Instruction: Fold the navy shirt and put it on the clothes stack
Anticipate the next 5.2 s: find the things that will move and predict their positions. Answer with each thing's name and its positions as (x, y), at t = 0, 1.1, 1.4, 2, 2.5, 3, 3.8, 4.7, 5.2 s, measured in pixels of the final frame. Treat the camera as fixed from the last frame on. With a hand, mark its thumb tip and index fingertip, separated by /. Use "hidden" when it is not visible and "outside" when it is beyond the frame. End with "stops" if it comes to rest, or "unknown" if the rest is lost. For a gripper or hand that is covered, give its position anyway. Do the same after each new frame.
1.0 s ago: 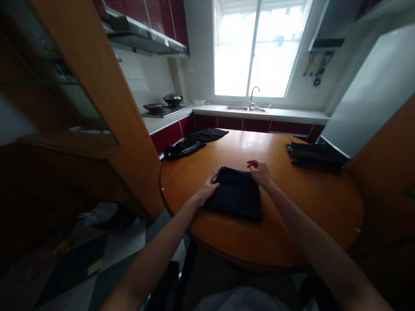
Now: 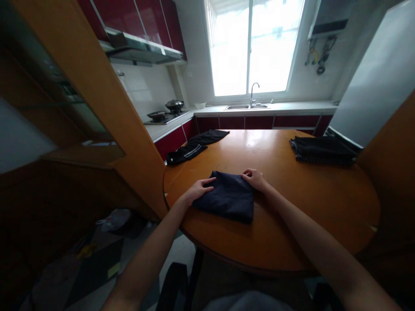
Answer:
left hand: (216, 188)/(216, 178) (244, 186)/(246, 176) unknown
right hand: (242, 175)/(242, 176) (246, 172)/(244, 173) (254, 170)/(252, 172) (246, 217)/(239, 193) (246, 224)/(241, 202) (250, 185)/(244, 177) (249, 173)/(248, 176) (249, 175)/(250, 176) (241, 182)/(236, 176)

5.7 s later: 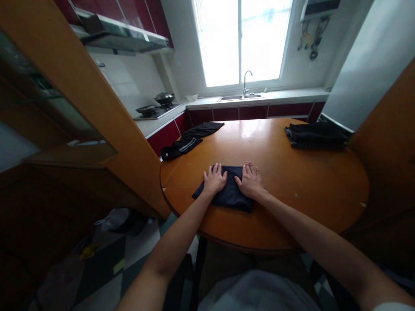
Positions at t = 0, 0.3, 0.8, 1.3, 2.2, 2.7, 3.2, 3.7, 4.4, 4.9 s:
navy shirt: (228, 188) (229, 187) (227, 187) (230, 185) (232, 183) (232, 182) (232, 174) (231, 179) stops
right hand: (236, 177)/(243, 165) (250, 164)/(256, 160) (233, 200)/(232, 185) (247, 197)/(240, 184) (244, 162)/(238, 160) (257, 168)/(256, 170) (256, 179)/(255, 178) (249, 165)/(244, 166) (251, 170)/(253, 172) (247, 173)/(247, 172)

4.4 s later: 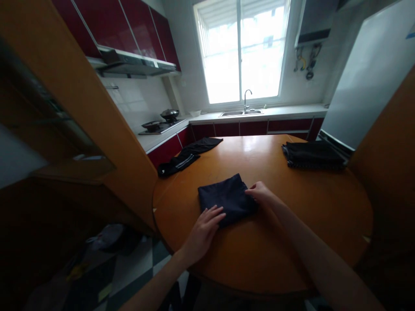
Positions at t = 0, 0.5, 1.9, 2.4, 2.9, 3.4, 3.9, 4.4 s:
navy shirt: (226, 200) (226, 200) (312, 140) (312, 146) stops
left hand: (213, 222)/(225, 213) (205, 202)/(201, 192) (295, 136)/(292, 128) (295, 142)/(292, 135) (298, 138)/(294, 133) (307, 142)/(307, 141) (277, 141)/(277, 140) (244, 181)/(245, 174)
right hand: (245, 191)/(247, 193) (240, 194)/(241, 193) (328, 132)/(324, 134) (325, 139)/(327, 140) (325, 137)/(329, 136) (323, 135)/(327, 133) (331, 143)/(332, 142) (252, 177)/(251, 172)

